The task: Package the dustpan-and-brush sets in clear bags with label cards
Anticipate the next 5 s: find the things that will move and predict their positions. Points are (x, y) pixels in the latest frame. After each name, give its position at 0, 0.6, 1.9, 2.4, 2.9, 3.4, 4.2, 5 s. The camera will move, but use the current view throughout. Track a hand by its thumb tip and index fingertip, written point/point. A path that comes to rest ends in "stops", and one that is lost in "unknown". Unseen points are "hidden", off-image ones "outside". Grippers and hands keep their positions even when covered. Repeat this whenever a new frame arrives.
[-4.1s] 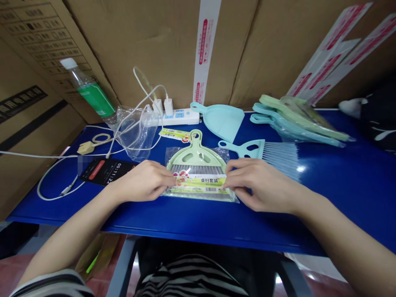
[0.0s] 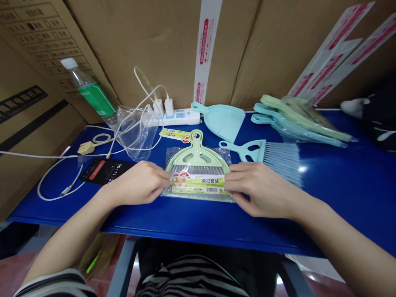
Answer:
right hand: (233, 186)/(240, 203) (230, 186)/(230, 199) (217, 195)/(205, 199) (221, 191)/(213, 198) (227, 189)/(228, 201) (222, 186)/(204, 186) (221, 188)/(206, 189) (224, 185)/(215, 192)

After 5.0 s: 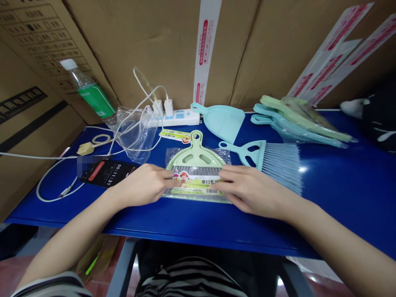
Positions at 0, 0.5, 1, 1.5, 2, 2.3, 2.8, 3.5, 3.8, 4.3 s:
bagged green dustpan-and-brush set: (196, 171) (196, 171) (196, 171) (197, 171) (198, 171) (197, 171) (197, 171) (197, 161) (198, 159) (207, 165)
left hand: (166, 183)/(179, 186) (166, 183)/(178, 186) (164, 180)/(166, 189) (164, 180)/(166, 187) (162, 180)/(165, 186) (160, 179)/(165, 183) (161, 179)/(165, 184) (169, 191)/(183, 191) (171, 196)/(182, 197) (167, 174)/(179, 166)
right hand: (224, 186)/(215, 193) (225, 183)/(227, 195) (229, 182)/(231, 196) (228, 179)/(229, 190) (229, 165)/(228, 171) (227, 164)/(227, 168) (227, 164)/(226, 165) (235, 144)/(221, 140) (215, 170)/(206, 150) (228, 158)/(213, 146)

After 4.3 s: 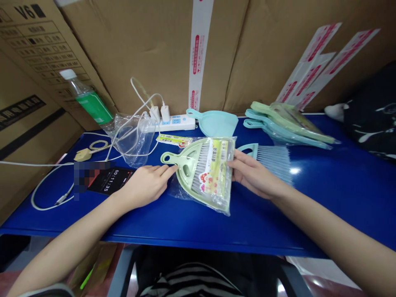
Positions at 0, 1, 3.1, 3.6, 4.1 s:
bagged green dustpan-and-brush set: (203, 168) (208, 155) hidden (296, 109) (293, 110)
left hand: (165, 178)/(176, 171) (165, 171)/(160, 178) (163, 173)/(169, 172) (165, 174)/(168, 175) (165, 175)/(167, 176)

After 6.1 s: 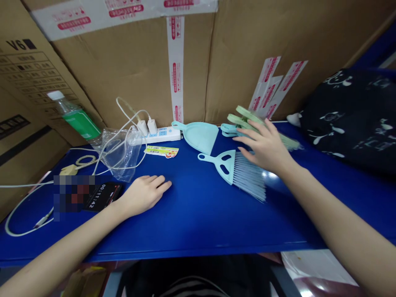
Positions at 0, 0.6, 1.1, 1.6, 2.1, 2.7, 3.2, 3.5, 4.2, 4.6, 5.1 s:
bagged green dustpan-and-brush set: (263, 126) (271, 127) (269, 124) (274, 124) (276, 120) (271, 122) (269, 122) (269, 123) (267, 124) stops
left hand: (162, 188)/(168, 185) (191, 175)/(195, 174) (198, 170)/(202, 168) (198, 171)/(201, 169) (198, 171)/(202, 169) (197, 170)/(202, 169) (198, 171)/(203, 169) (198, 170)/(203, 169) (196, 168)/(202, 164) (197, 167)/(202, 157) (203, 165)/(203, 155)
right hand: (239, 145)/(226, 144) (243, 141)/(248, 119) (247, 141)/(234, 129) (255, 140)/(237, 135) (248, 142)/(238, 136) (245, 143)/(237, 127) (247, 139)/(237, 122) (246, 140)/(236, 125) (237, 144)/(225, 142) (231, 151)/(223, 153) (229, 151)/(227, 157)

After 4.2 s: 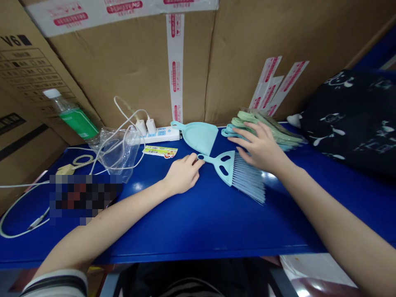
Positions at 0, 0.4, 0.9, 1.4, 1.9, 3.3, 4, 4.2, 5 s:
light blue dustpan: (200, 136) (200, 136) (200, 136) (201, 135) (202, 142) (199, 190) (193, 193) stops
light blue hand brush: (232, 168) (232, 168) (234, 172) (239, 169) (240, 169) (224, 185) (202, 187) (199, 187) (193, 193)
left hand: (195, 168)/(201, 164) (195, 168)/(201, 158) (202, 166)/(202, 155) (191, 151)/(199, 147) (197, 156)/(196, 160) (182, 203)/(187, 198) (173, 201)/(178, 203) stops
right hand: (237, 145)/(225, 143) (230, 152)/(222, 153) (229, 152)/(227, 158) (238, 147)/(233, 154) (238, 146)/(234, 152) (220, 158)/(214, 165) (198, 159)/(196, 167) (194, 162)/(193, 168) (186, 180)/(180, 177)

